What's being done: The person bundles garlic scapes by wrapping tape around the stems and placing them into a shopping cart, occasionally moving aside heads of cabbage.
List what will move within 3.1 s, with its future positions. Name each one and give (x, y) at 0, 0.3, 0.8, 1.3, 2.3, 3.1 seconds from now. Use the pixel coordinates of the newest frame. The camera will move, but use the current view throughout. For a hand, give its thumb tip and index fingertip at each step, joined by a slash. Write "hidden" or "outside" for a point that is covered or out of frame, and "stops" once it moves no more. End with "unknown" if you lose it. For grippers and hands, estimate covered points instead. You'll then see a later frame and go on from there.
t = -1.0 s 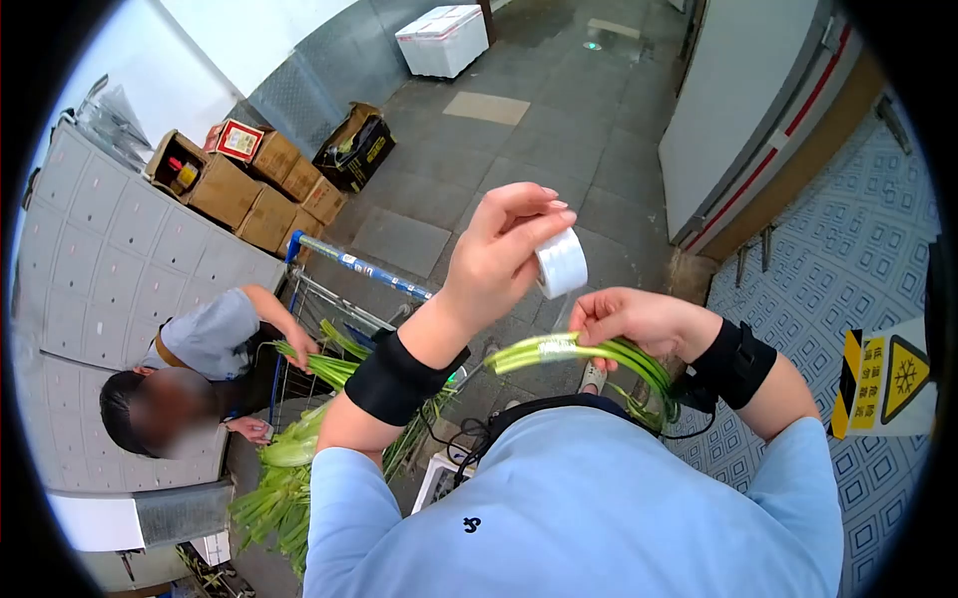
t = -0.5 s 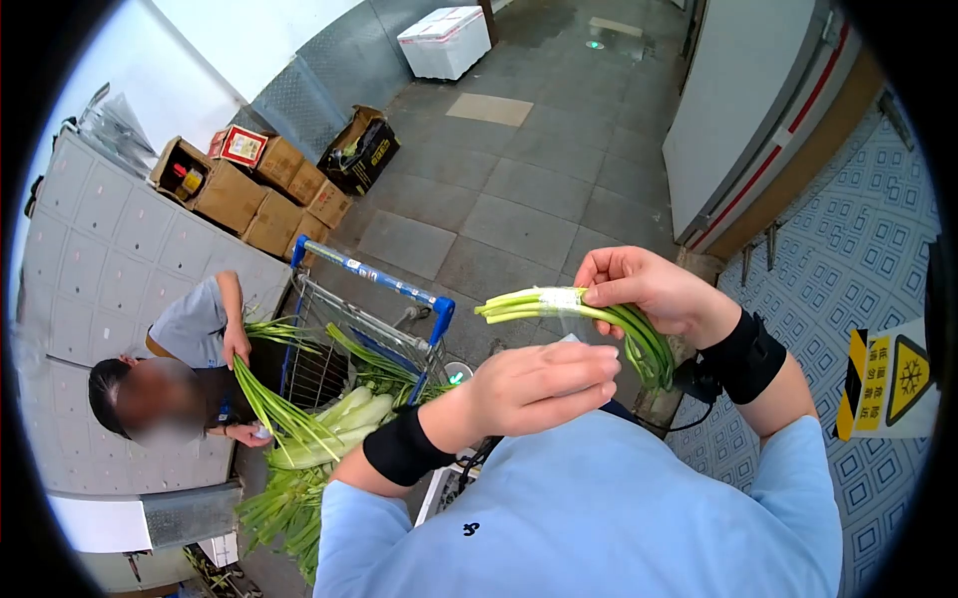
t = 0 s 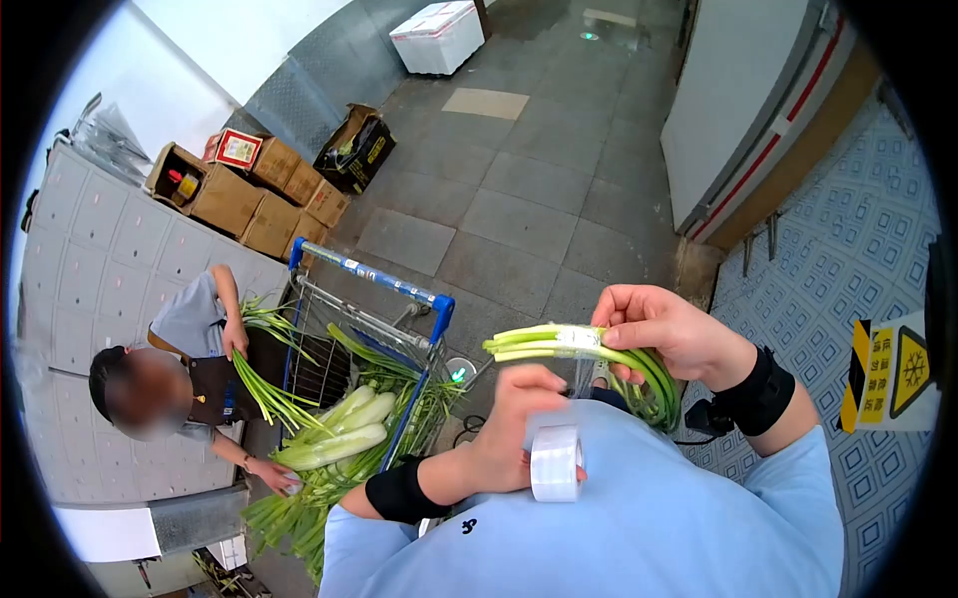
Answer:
bunch of green garlic scapes: (623, 354) (628, 350) (605, 323) (618, 305) (739, 276) (625, 163)
roll of clear tape: (555, 462) (554, 424) (533, 348) (551, 430) (524, 445) hidden
left hand: (582, 455)/(566, 384) (581, 423)/(582, 400) (571, 322)/(568, 298) (545, 416)/(568, 360) (531, 401)/(528, 411) (644, 229)/(619, 206)
right hand: (603, 334)/(599, 334) (607, 331)/(603, 328) (573, 310)/(575, 306) (597, 289)/(589, 283) (776, 167)/(754, 180) (613, 118)/(590, 120)

